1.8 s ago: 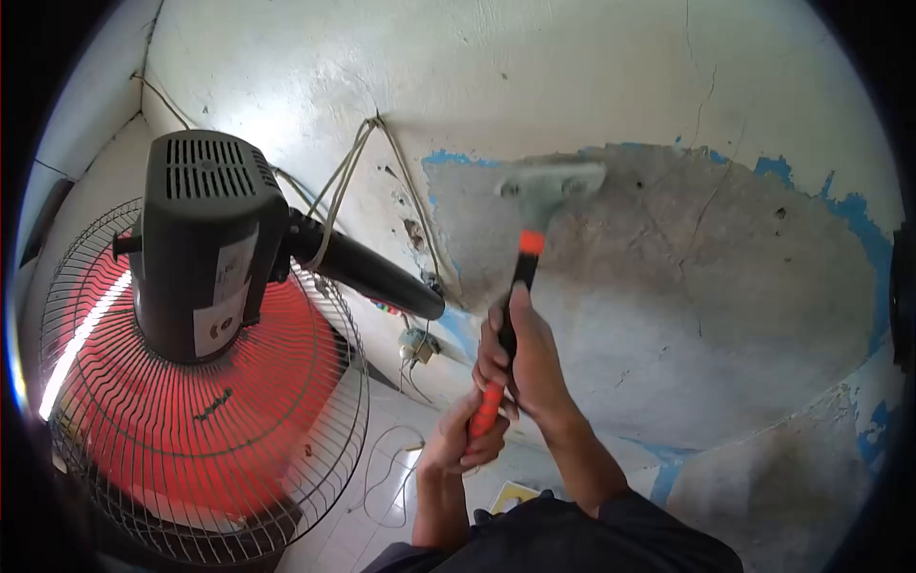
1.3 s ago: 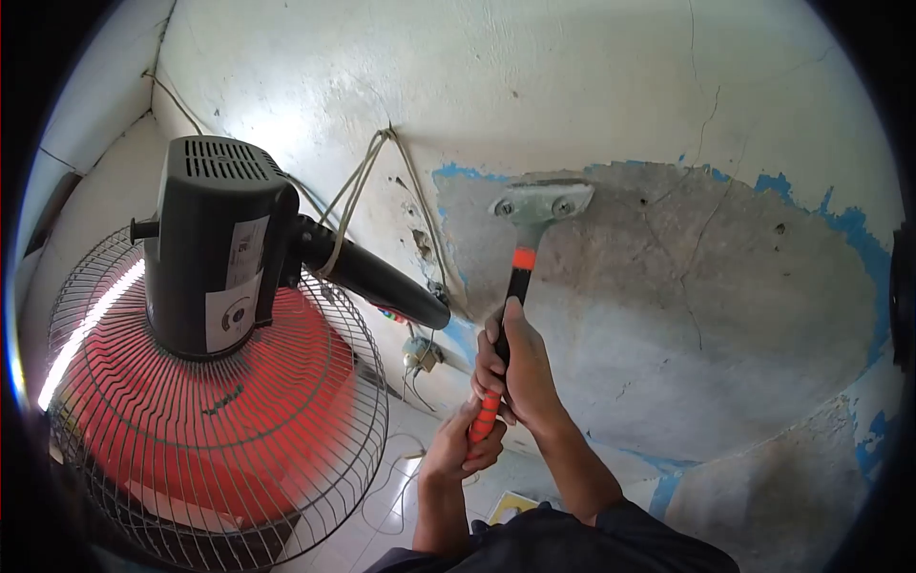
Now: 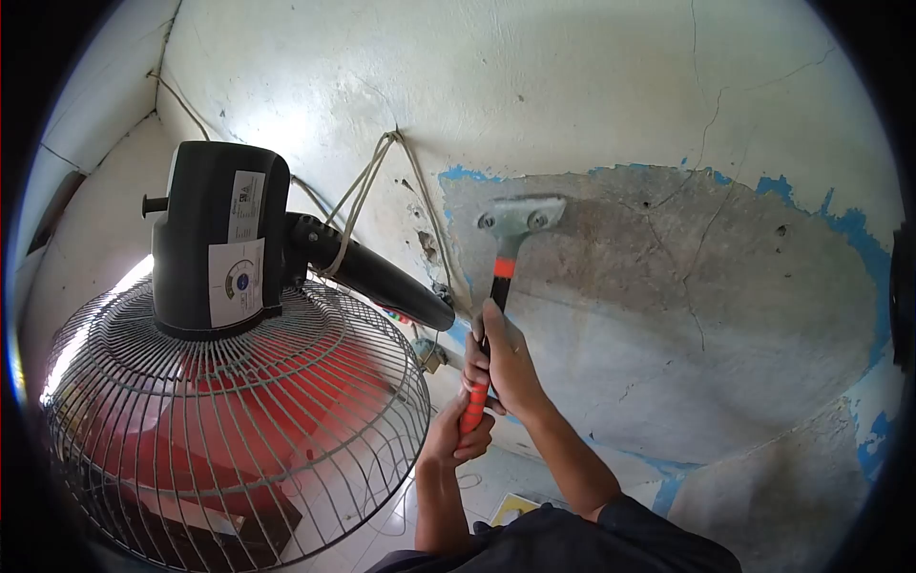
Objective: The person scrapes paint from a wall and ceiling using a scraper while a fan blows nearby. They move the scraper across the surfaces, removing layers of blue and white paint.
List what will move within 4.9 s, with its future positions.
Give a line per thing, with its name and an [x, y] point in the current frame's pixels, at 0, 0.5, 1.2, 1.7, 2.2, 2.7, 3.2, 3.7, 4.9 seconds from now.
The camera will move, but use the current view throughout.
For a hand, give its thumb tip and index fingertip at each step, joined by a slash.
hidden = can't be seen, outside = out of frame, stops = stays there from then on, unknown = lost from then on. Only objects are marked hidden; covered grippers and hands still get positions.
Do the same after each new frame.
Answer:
paint scraper with orange and black handle: [499, 291] [495, 279] [518, 284] [555, 256] [594, 284] [656, 264] [655, 289] [579, 423] [649, 434]
left hand: [459, 386]/[497, 408] [451, 371]/[489, 393] [468, 369]/[498, 391] [496, 371]/[530, 396] [528, 397]/[555, 429] [583, 392]/[603, 424] [611, 408]/[613, 429] [578, 477]/[565, 488] [625, 486]/[617, 491]
right hand: [491, 305]/[481, 340] [492, 291]/[474, 326] [522, 291]/[492, 324] [564, 275]/[526, 316] [603, 304]/[564, 342] [675, 284]/[633, 317] [670, 304]/[631, 334] [581, 425]/[570, 438] [668, 434]/[653, 442]

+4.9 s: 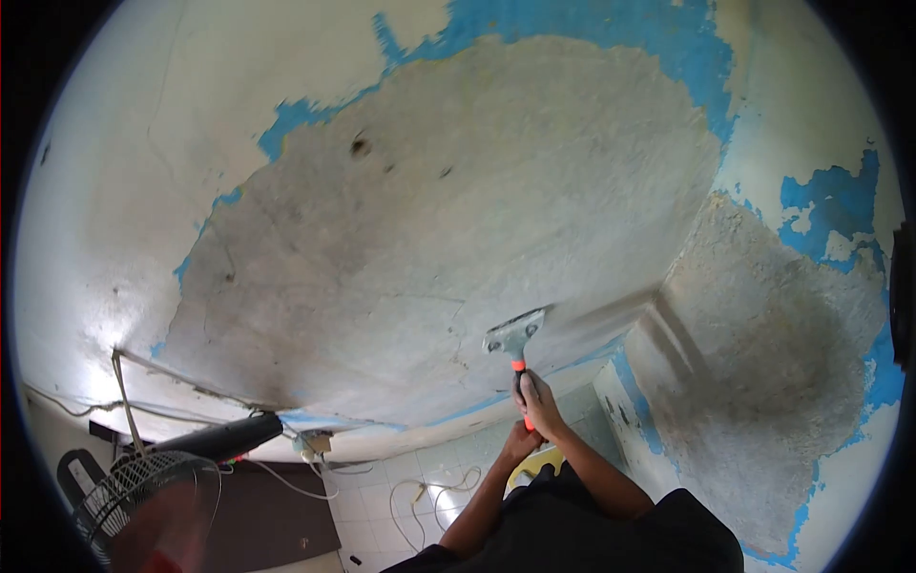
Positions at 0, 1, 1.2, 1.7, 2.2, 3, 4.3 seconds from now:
paint scraper with orange and black handle: [518, 378] [570, 268] [555, 197] [542, 173] [542, 261] [488, 237] [329, 324]
left hand: [543, 429]/[542, 436] [555, 374]/[592, 390] [544, 356]/[595, 394] [543, 358]/[605, 399] [542, 341]/[588, 351] [445, 199]/[500, 248] [283, 317]/[307, 355]
right hand: [525, 376]/[518, 392] [590, 267]/[569, 306] [582, 203]/[555, 261] [569, 175]/[535, 253] [569, 421]/[581, 356] [582, 410]/[549, 449] [413, 463]/[415, 524]

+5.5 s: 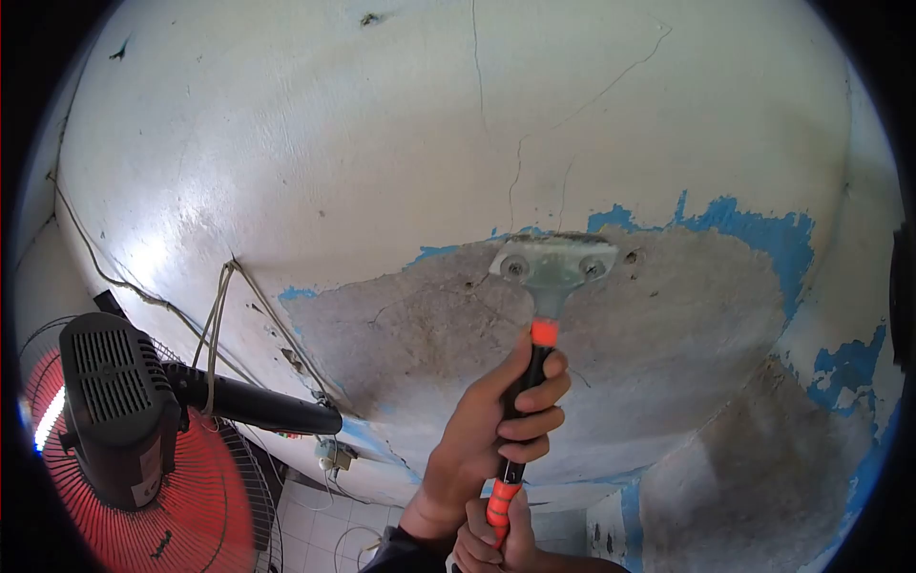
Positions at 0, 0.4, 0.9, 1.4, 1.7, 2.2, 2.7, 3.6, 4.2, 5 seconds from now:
paint scraper with orange and black handle: [540, 360] [540, 353] [543, 362] [517, 372] [481, 367] [478, 367] [461, 368] [462, 364] [451, 364] [444, 379]
right hand: [515, 486]/[481, 538] [514, 485]/[477, 538] [525, 480]/[487, 530] [506, 488]/[477, 540] [488, 482]/[469, 528] [479, 477]/[459, 519] [467, 482]/[452, 526] [457, 479]/[431, 524] [446, 479]/[418, 526] [442, 485]/[421, 530]

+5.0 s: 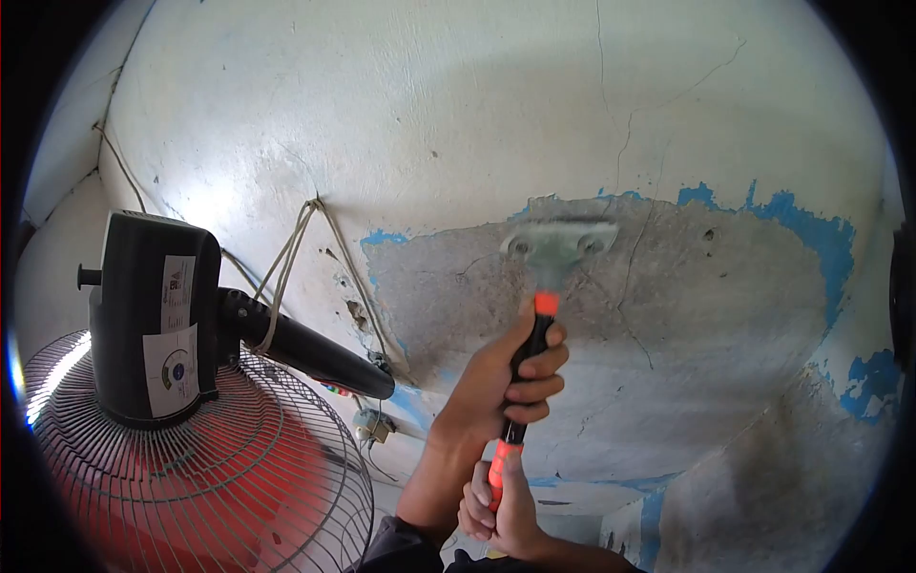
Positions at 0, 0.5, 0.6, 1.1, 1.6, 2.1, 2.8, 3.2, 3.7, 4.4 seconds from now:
paint scraper with orange and black handle: [541, 328] [546, 310] [544, 313] [538, 319] [535, 322] [534, 316] [527, 318] [526, 318] [520, 322] [518, 318]
left hand: [522, 300]/[549, 343] [526, 287]/[554, 328] [524, 290]/[552, 330] [521, 290]/[552, 329] [513, 300]/[546, 342] [514, 294]/[544, 333] [505, 292]/[538, 332] [507, 296]/[537, 334] [502, 296]/[531, 335] [498, 292]/[527, 332]
right hand: [519, 445]/[485, 496] [526, 432]/[497, 485] [526, 436]/[497, 489] [522, 443]/[497, 492] [522, 444]/[500, 496] [518, 440]/[497, 491] [517, 441]/[498, 492] [514, 443]/[494, 496] [505, 442]/[487, 493] [501, 439]/[486, 490]

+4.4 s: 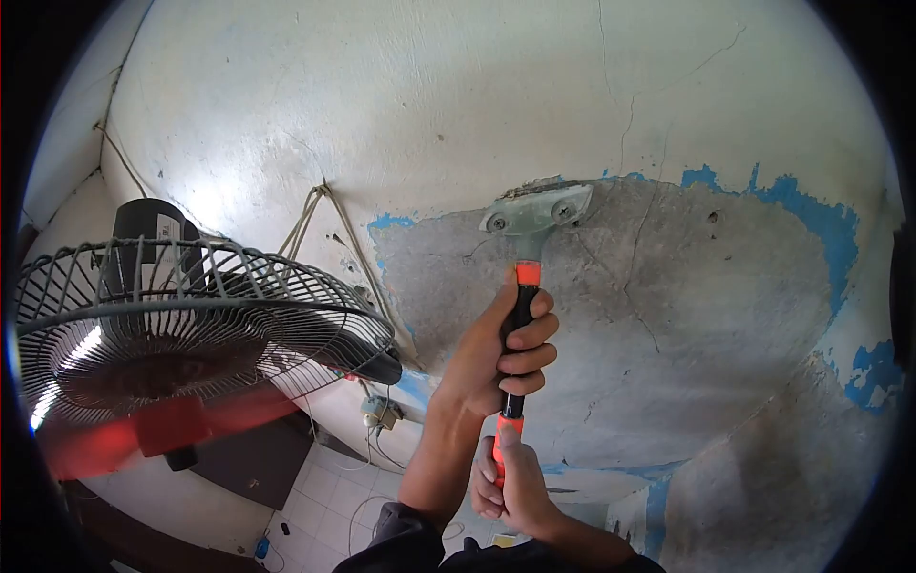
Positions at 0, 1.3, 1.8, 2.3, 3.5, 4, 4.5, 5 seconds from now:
paint scraper with orange and black handle: [525, 298] [503, 301] [510, 294] [526, 305] [559, 297] [548, 295] [542, 287] [537, 288]
left hand: [506, 271]/[535, 311] [483, 267]/[509, 316] [492, 259]/[515, 309] [508, 268]/[536, 319] [535, 260]/[569, 311] [523, 262]/[556, 312] [515, 254]/[551, 304] [511, 256]/[547, 304]
right hand: [510, 420]/[495, 472] [478, 407]/[448, 456] [483, 400]/[452, 446] [505, 410]/[480, 458] [546, 412]/[526, 462] [532, 415]/[519, 464] [531, 410]/[519, 459] [541, 406]/[529, 460]

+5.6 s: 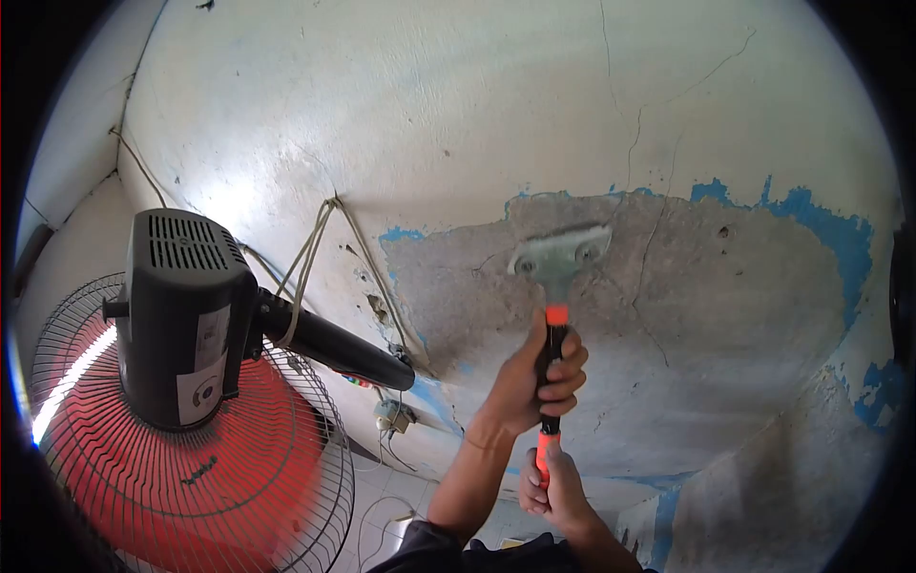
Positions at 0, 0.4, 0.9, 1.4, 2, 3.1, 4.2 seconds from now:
paint scraper with orange and black handle: [555, 337] [588, 322] [597, 324] [600, 336] [612, 303] [600, 317] [588, 314]
left hand: [533, 309]/[564, 349] [567, 352]/[595, 390] [579, 346]/[607, 388] [581, 350]/[607, 393] [591, 327]/[617, 380] [579, 342]/[605, 391] [566, 329]/[594, 382]
right hand: [556, 438]/[538, 479] [597, 450]/[558, 486] [605, 456]/[566, 491] [603, 461]/[563, 497] [610, 451]/[568, 489] [602, 463]/[557, 503] [590, 458]/[547, 496]

